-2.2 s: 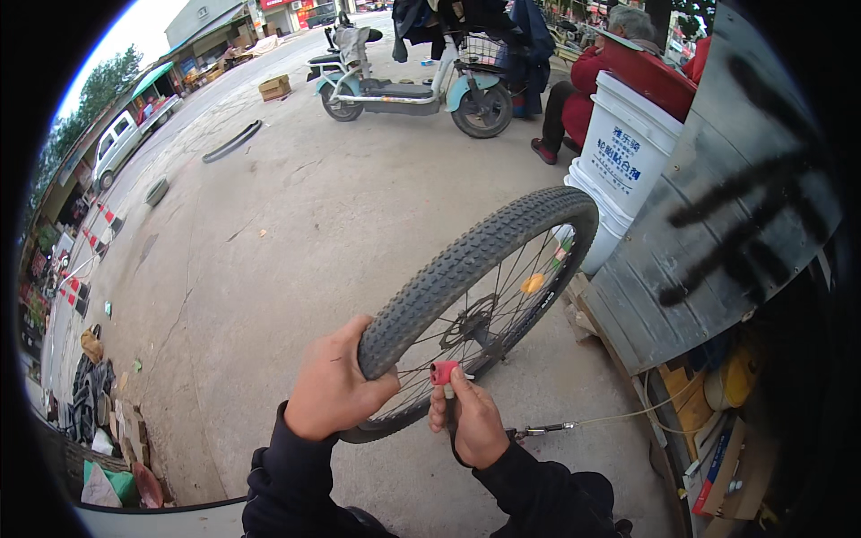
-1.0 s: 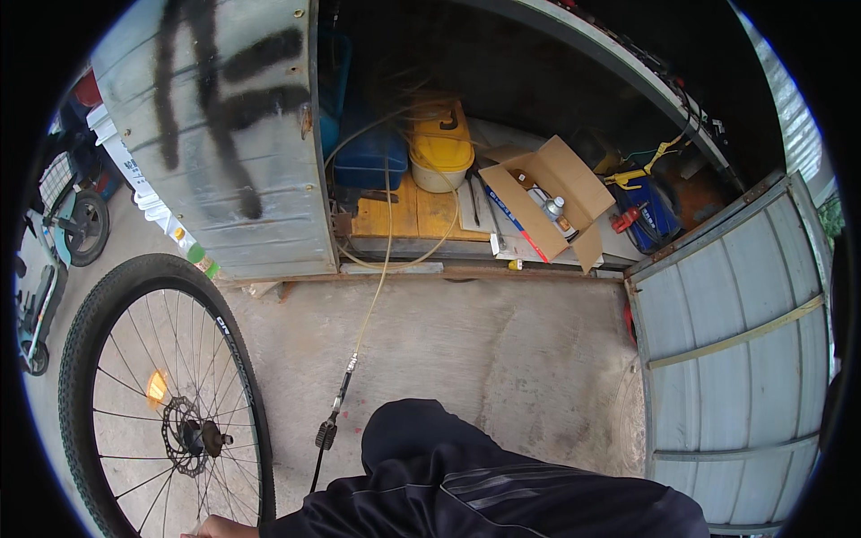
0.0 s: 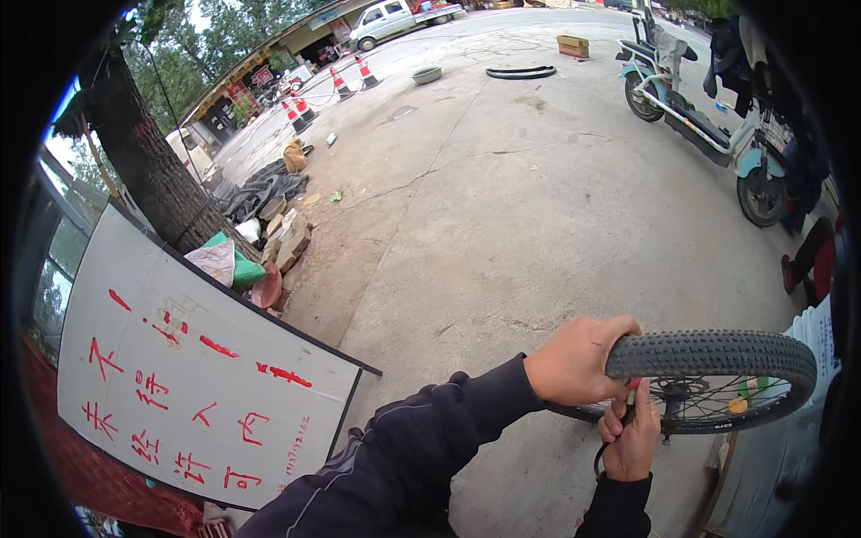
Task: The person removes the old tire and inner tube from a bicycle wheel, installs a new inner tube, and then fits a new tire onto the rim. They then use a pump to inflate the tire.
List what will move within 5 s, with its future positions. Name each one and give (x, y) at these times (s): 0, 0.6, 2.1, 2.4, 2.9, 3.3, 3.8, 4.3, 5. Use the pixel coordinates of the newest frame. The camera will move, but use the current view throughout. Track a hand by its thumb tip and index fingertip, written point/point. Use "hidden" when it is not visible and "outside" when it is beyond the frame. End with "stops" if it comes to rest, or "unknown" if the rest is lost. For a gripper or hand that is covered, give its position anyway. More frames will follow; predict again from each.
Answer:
bicycle wheel with knobby black tire: (686, 377) (695, 364) (680, 375) (686, 371) (689, 365) (688, 365) (683, 370) (675, 377) (661, 368)
red air chuck on black hose: (632, 385) (613, 381) (605, 368) (618, 362) (619, 361) (615, 359) (619, 361) (613, 366) (596, 377)
left hand: (625, 380)/(632, 341) (607, 375)/(612, 333) (569, 363)/(590, 323) (573, 362)/(593, 329) (574, 364)/(587, 335) (572, 369)/(590, 337) (549, 325)/(572, 340) (556, 365)/(567, 357) (550, 351)/(563, 342)
right hand: (653, 378)/(628, 390) (631, 376)/(603, 391) (615, 369)/(579, 385) (604, 367)/(594, 376) (604, 364)/(595, 374) (603, 357)/(588, 378) (606, 361)/(588, 374) (602, 370)/(585, 374) (607, 382)/(570, 399)

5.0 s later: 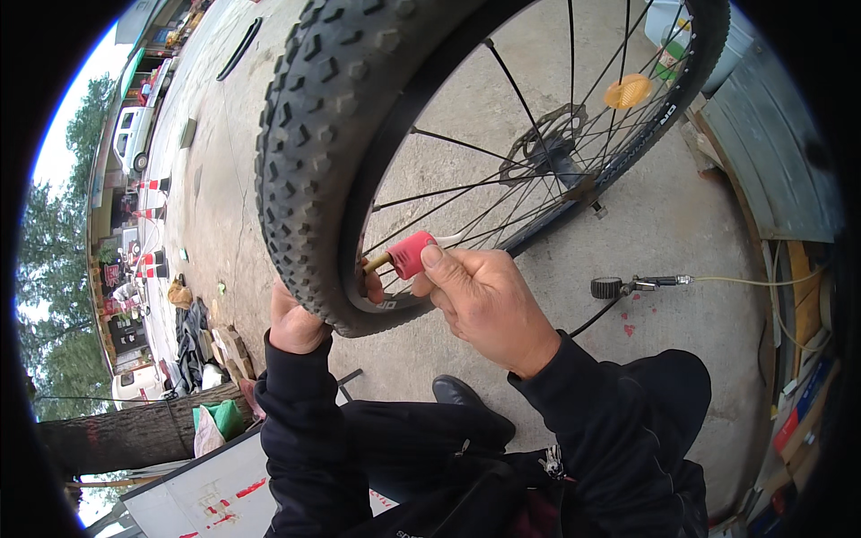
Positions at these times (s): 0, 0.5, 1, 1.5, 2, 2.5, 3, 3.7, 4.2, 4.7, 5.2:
bicycle wheel with knobby black tire: (500, 148) (503, 149) (483, 171) (476, 181) (461, 183) (468, 186) (449, 194) (428, 186) (482, 149) (492, 118) (499, 111)
red air chuck on black hose: (412, 254) (403, 257) hidden hidden hidden hidden hidden hidden (390, 232) (380, 250) (388, 229)
tire inflator gun with pressure gauge: (631, 285) (631, 285) (631, 285) (631, 285) (631, 285) (631, 285) (631, 285) (631, 285) (631, 285) (624, 285) (665, 313)
left hand: (339, 285)/(356, 253) (343, 294)/(361, 255) (365, 303)/(415, 238) (397, 284)/(455, 246) (391, 281)/(445, 247) (404, 282)/(456, 236) (395, 279)/(447, 243) (380, 280)/(437, 250) (320, 273)/(363, 230) (309, 290)/(344, 256) (314, 275)/(356, 229)
right hand: (422, 248)/(417, 298) (408, 259)/(428, 297) (452, 267)/(466, 297) (479, 255)/(498, 290) (485, 279)/(499, 234) (489, 268)/(512, 250) (487, 258)/(529, 254) (470, 263)/(518, 289) (697, 227)/(699, 231) (650, 295)/(655, 279) (664, 306)/(669, 340)

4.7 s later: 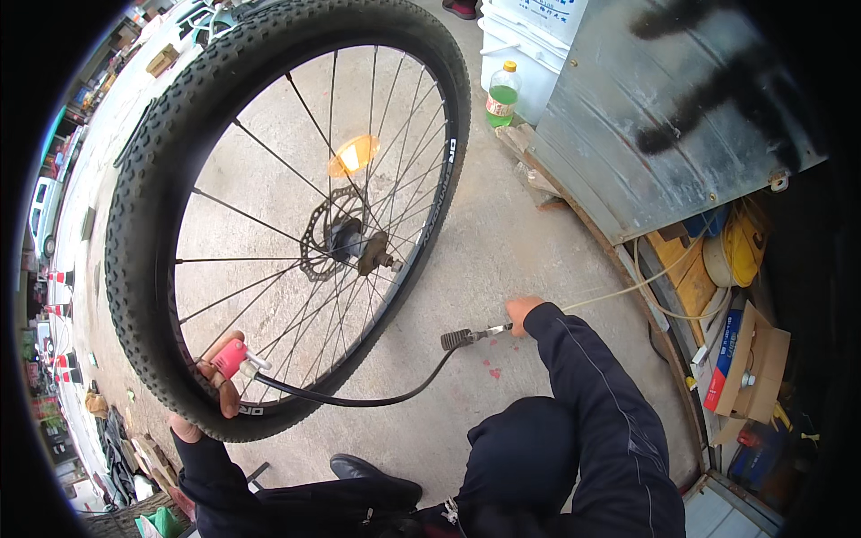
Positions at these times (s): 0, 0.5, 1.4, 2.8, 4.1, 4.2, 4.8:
bicycle wheel with knobby black tire: (303, 226) (302, 222) (299, 231) (286, 241) stops
red air chuck on black hose: (231, 358) (233, 340) (240, 340) stops
tire inflator gun with pressure gauge: (478, 335) (517, 346) (513, 340) (520, 334) (514, 339) stops
left hand: (185, 397)/(207, 366) (185, 385)/(211, 343) (185, 388)/(222, 340) (178, 400)/(223, 356) (166, 399)/(224, 341) stops
right hand: (516, 333)/(518, 317) (526, 341)/(545, 368) (527, 343)/(548, 364) (539, 346)/(557, 359) (534, 351)/(557, 361) stops

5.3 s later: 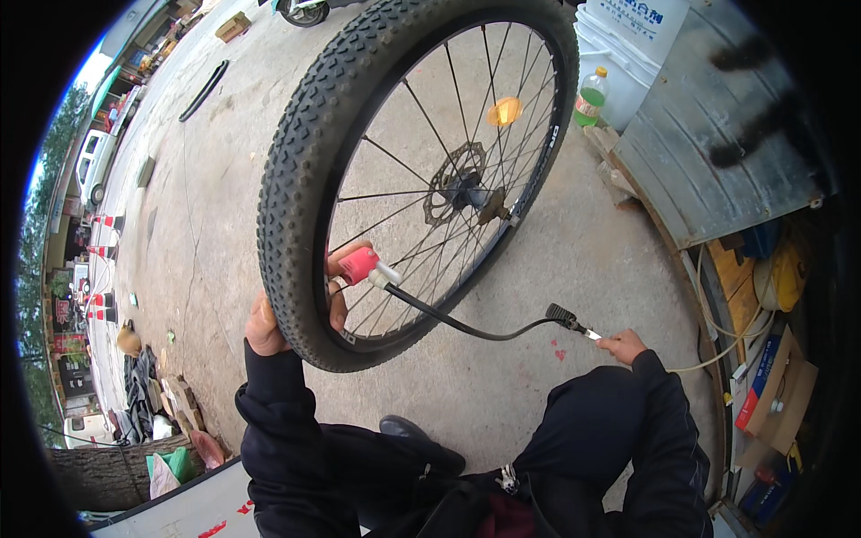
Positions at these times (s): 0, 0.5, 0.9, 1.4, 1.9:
red air chuck on black hose: (359, 265) (359, 263) (343, 263) (335, 265) (334, 259)
tire inflator gun with pressure gauge: (579, 327) (579, 326) (592, 306) (608, 297) (605, 302)
left hand: (254, 306)/(329, 254) (251, 308)/(328, 256) (243, 303)/(312, 249) (234, 306)/(282, 245) (291, 292)/(262, 263)
right hand: (596, 343)/(614, 355) (596, 342)/(613, 354) (605, 332)/(621, 332) (621, 323)/(642, 303) (619, 324)/(642, 304)

